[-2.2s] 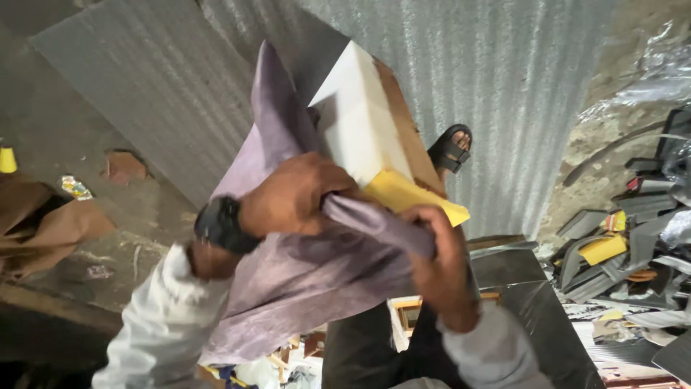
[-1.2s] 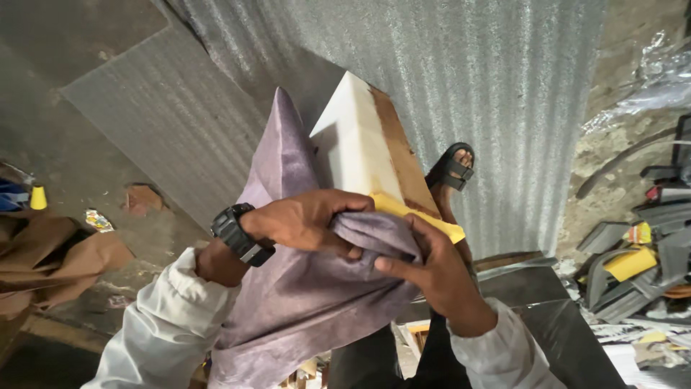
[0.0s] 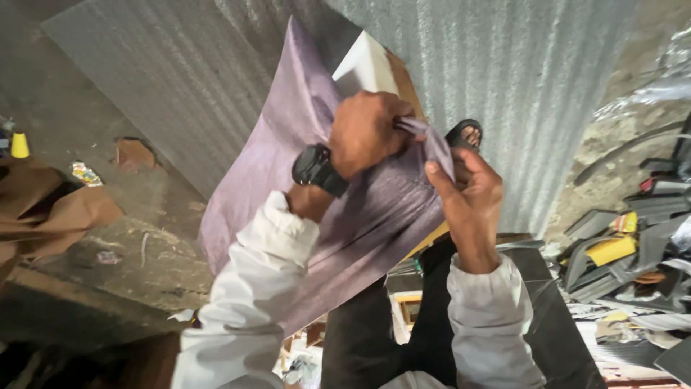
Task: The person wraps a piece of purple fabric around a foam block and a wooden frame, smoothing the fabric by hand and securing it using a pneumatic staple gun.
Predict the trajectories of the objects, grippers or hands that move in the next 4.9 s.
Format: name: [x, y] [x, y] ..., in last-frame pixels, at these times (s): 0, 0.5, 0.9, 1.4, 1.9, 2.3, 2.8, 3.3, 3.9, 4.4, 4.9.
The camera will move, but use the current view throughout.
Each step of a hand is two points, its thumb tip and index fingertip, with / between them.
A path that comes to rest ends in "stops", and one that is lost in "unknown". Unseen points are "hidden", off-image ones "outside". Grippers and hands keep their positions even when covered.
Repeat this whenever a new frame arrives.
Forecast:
purple fabric cover: [329, 205] [337, 213] [338, 210] [338, 200] [331, 198] [320, 180] [313, 179] [301, 156] [283, 142] [226, 203] [223, 168]
left hand: [420, 134]/[410, 119] [380, 157]/[385, 125] [401, 149]/[379, 124] [301, 128]/[295, 136] [327, 89]/[308, 106] [330, 53]/[312, 64] [337, 58]/[327, 57] [368, 167]/[355, 127] [383, 171]/[395, 138] [406, 208]/[415, 177] [403, 212]/[425, 184]
right hand: [429, 165]/[438, 154] [439, 187]/[434, 185] [422, 200]/[403, 204] [423, 182]/[411, 183] [432, 172]/[435, 158] [428, 172]/[415, 158] [428, 154]/[410, 149] [417, 149]/[422, 131] [434, 137]/[435, 128] [429, 113]/[413, 93] [356, 18]/outside

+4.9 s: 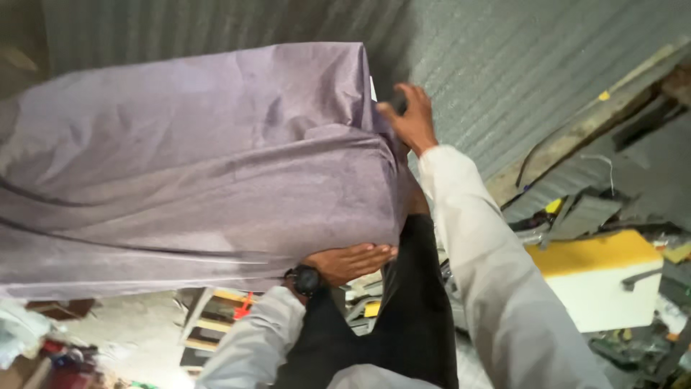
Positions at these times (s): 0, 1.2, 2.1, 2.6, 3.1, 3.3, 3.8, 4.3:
purple fabric cover: [205, 173] [222, 180] [219, 218] [192, 227] [117, 233] [120, 233] [60, 256] [34, 259]
left hand: [369, 260]/[396, 248] [378, 270]/[400, 249] [267, 247]/[250, 239] [211, 292]/[223, 289] [37, 287]/[57, 290] [50, 292]/[52, 289] [41, 295]/[55, 289] [39, 283]/[74, 286]
right hand: [370, 108]/[382, 94] [344, 105]/[368, 82] [342, 242]/[337, 210] [338, 226]/[330, 196] [324, 198]/[322, 165] [325, 198]/[333, 169] [102, 265]/[73, 242] [33, 258]/[26, 224]

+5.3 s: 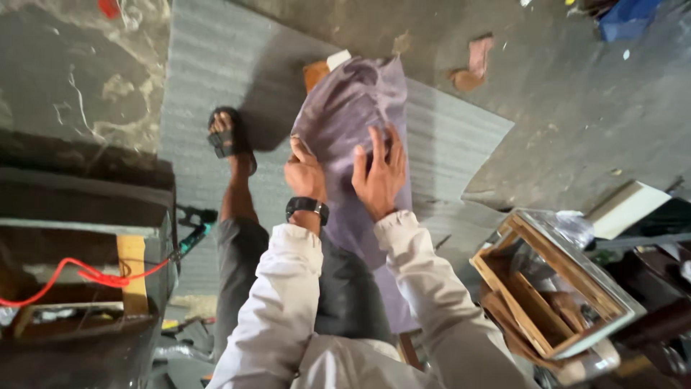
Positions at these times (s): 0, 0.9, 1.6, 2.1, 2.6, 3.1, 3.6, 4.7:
purple fabric cover: [356, 162] [363, 173] [382, 161] [384, 172] [378, 192] [402, 218] [383, 229] [330, 247]
left hand: [295, 139]/[302, 152] [289, 151]/[297, 155] [386, 185]/[399, 159] [380, 223]/[389, 183] [381, 209]/[388, 181] [382, 209]/[393, 185] [369, 204]/[367, 170] [379, 143]/[367, 136]
right hand: [359, 151]/[373, 129] [370, 82]/[370, 103] [353, 75]/[355, 94] [384, 96]/[368, 93] [381, 183]/[381, 182] [434, 175]/[427, 184] [409, 202]/[407, 201] unknown

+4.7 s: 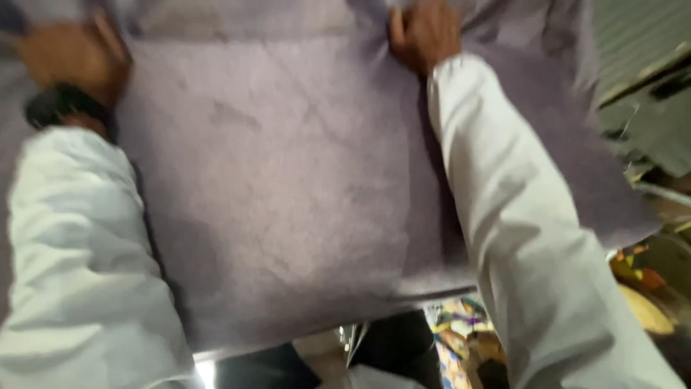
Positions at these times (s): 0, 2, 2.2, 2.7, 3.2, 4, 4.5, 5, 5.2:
purple fabric cover: [313, 162] [345, 154] [338, 144] [356, 145] [300, 129] [267, 140] [243, 168] [210, 227] [218, 212]
left hand: [135, 51]/[128, 67] [452, 83]/[431, 50] [443, 162]/[423, 142] [458, 112]/[415, 129] [432, 82]/[414, 67] [300, 16]/[300, 10] outside [11, 273]/outside [206, 320]/[221, 254]

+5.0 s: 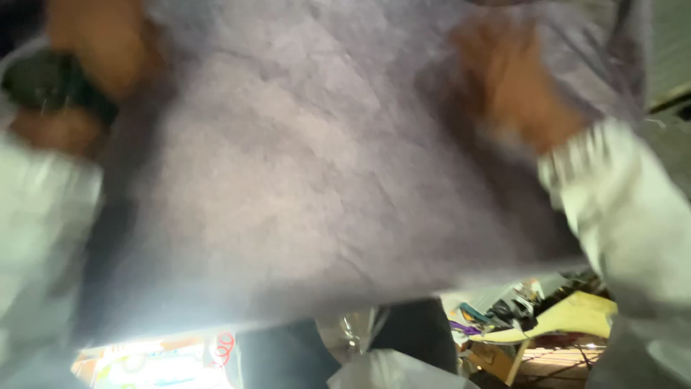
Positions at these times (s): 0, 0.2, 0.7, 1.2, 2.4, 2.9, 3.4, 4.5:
purple fabric cover: [324, 151] [320, 148] [313, 155] [289, 149] [186, 229] [193, 199] [203, 168] [179, 167]
left hand: [212, 149]/[210, 71] [305, 234]/[318, 183] [178, 188]/[179, 169] [176, 208]/[133, 212] [146, 228]/[169, 207] [180, 214]/[199, 196] [165, 220]/[196, 203] [180, 208]/[187, 214]
right hand: [447, 140]/[430, 102] [401, 217]/[384, 175] [398, 147]/[389, 111] [366, 203]/[366, 156] [89, 231]/[70, 197] [107, 171]/[124, 143] [154, 124]/[162, 84] [113, 83]/[141, 80]

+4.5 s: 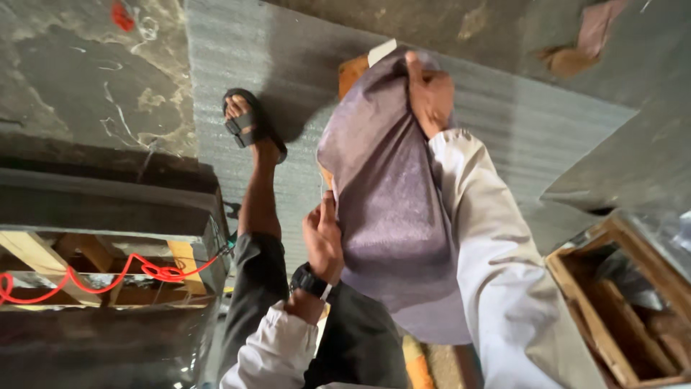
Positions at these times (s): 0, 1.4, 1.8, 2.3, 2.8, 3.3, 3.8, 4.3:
purple fabric cover: [394, 189] [393, 200] [387, 197] [381, 188] [382, 194] [384, 192] [372, 190] [371, 181]
left hand: [326, 194]/[336, 212] [323, 179]/[336, 196] [333, 176]/[348, 194] [318, 187]/[333, 209] [354, 243]/[348, 224] [366, 264]/[367, 251] [361, 242]/[372, 224] [363, 237]/[371, 238]
right hand: [413, 52]/[420, 85] [366, 155]/[379, 117] [359, 222]/[354, 189] [390, 237]/[387, 215] [398, 236]/[396, 209] [402, 241]/[404, 213] [395, 253]/[412, 219] [398, 244]/[412, 216]

